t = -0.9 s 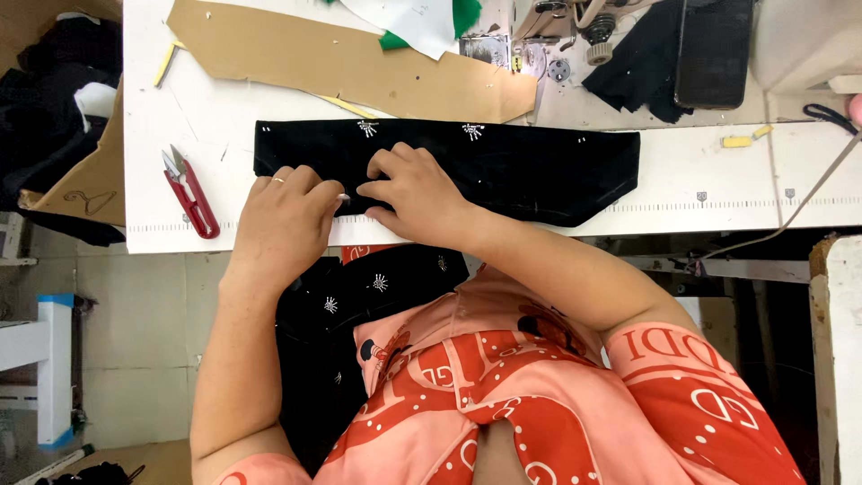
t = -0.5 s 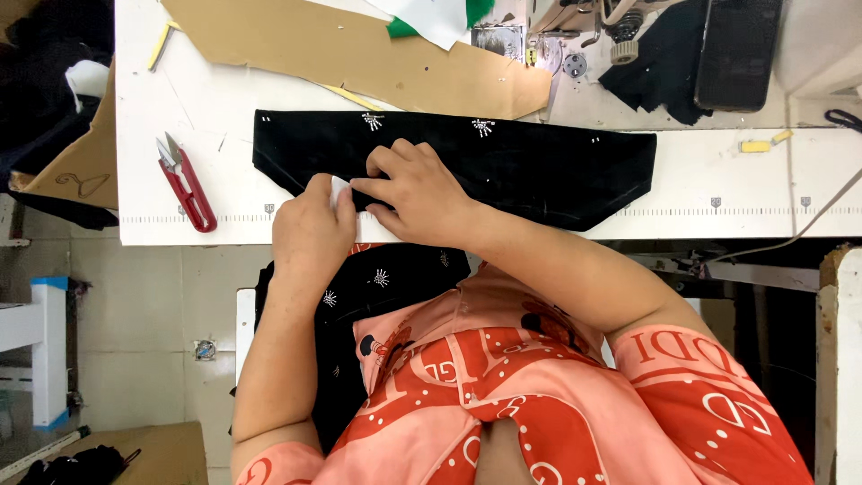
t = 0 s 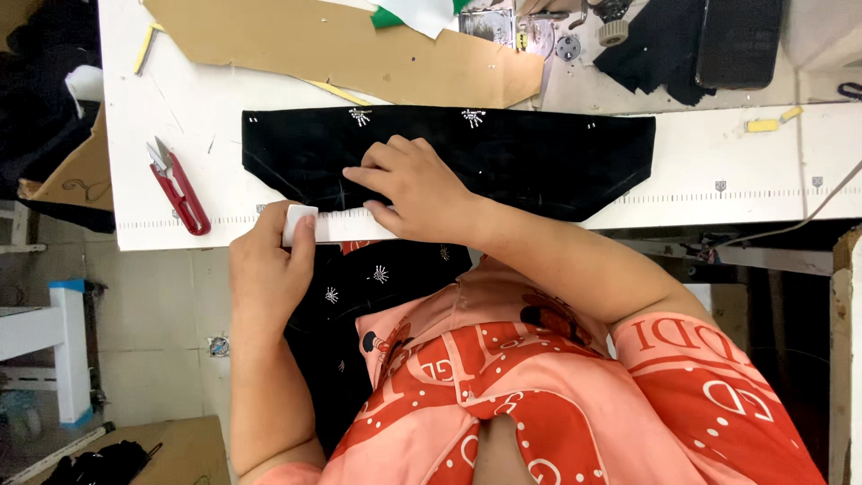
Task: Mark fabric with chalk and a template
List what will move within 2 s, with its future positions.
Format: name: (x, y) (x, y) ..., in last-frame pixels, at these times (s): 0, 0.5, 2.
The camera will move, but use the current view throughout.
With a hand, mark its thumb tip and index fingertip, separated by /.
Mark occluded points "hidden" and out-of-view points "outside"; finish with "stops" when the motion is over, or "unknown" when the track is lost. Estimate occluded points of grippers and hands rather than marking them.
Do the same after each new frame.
black fabric piece with white motifs: (455, 159) (455, 159) (399, 213)
white tailor's chalk: (298, 224) hidden (219, 261)
left hand: (304, 221)/(302, 218) (340, 194)/(347, 197) (233, 251)/(225, 255)
right hand: (370, 202)/(354, 179) (368, 203)/(368, 187) (573, 214)/(583, 211)

